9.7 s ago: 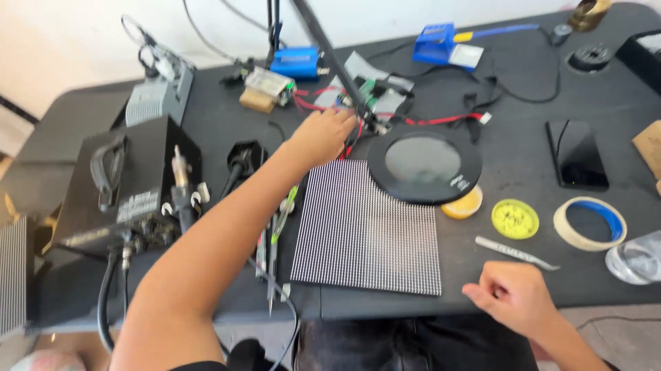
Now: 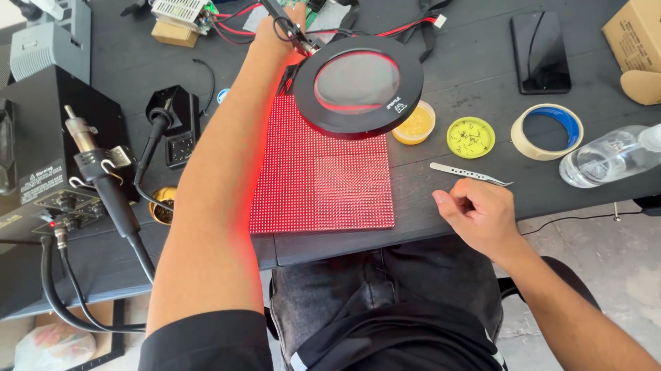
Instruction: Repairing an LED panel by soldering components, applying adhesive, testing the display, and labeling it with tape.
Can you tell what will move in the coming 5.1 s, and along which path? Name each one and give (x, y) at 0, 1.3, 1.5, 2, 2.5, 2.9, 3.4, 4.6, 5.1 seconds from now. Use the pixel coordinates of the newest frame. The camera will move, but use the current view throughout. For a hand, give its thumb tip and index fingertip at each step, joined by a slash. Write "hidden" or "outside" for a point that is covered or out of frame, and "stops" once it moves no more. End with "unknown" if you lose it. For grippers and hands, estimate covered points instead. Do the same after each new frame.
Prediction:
masking tape roll: (546, 131) (546, 131) (546, 131) (546, 131) (546, 131) (546, 131) (531, 132) (350, 321) (365, 310)
left hand: (324, 22)/(300, 1) (313, 39)/(299, 18) (308, 38)/(301, 13) (325, 32)/(302, 8) (301, 37)/(304, 17) (299, 113)/(282, 72) (337, 269)/(330, 229) (341, 332)/(320, 322) (188, 248)/(180, 254)
right hand: (437, 189)/(458, 212) (433, 194)/(454, 215) (432, 195)/(453, 214) (432, 195)/(452, 216) (437, 193)/(456, 209) (512, 169)/(507, 158) (540, 168)/(532, 147) (357, 357)/(347, 325) (367, 340)/(357, 321)

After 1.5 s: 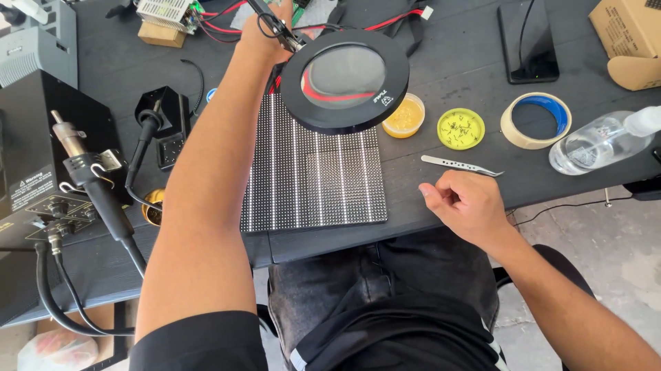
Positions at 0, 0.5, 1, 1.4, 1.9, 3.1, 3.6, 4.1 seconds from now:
masking tape roll: (536, 122) (536, 122) (536, 122) (536, 122) (521, 119) (346, 313) (362, 303) (380, 292)
grey permanent marker: hidden hidden hidden hidden hidden (156, 230) (156, 230) (131, 260)
black marker cap: hidden hidden hidden hidden hidden (144, 204) (146, 212) (148, 220)
left hand: (295, 33)/(287, 8) (313, 27)/(288, 3) (288, 32)/(290, 12) (288, 108)/(269, 68) (329, 262)/(320, 222) (335, 323)/(314, 315) (182, 247)/(174, 253) (161, 264)/(146, 279)
right hand: (423, 185)/(445, 204) (423, 185)/(444, 205) (427, 183)/(447, 198) (500, 155)/(495, 144) (529, 154)/(521, 134) (353, 349)/(343, 317) (363, 332)/(353, 313) (373, 303)/(393, 309)

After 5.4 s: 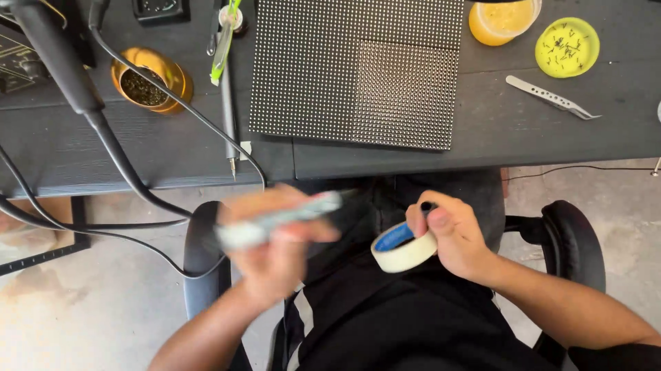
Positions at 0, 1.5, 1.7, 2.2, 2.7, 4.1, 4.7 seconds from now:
masking tape roll: (404, 247) (411, 240) stops
grey permanent marker: (281, 220) (354, 245) (364, 251) (368, 251) (369, 258) (376, 264) (366, 250)
left hand: (309, 217)/(312, 196) (390, 248)/(389, 245) (401, 250)/(395, 247) (398, 245)/(394, 244) (400, 246)/(394, 248) (406, 247)/(398, 254) (389, 241)/(390, 243)
right hand: (437, 205)/(416, 236) (432, 219)/(426, 246) stops

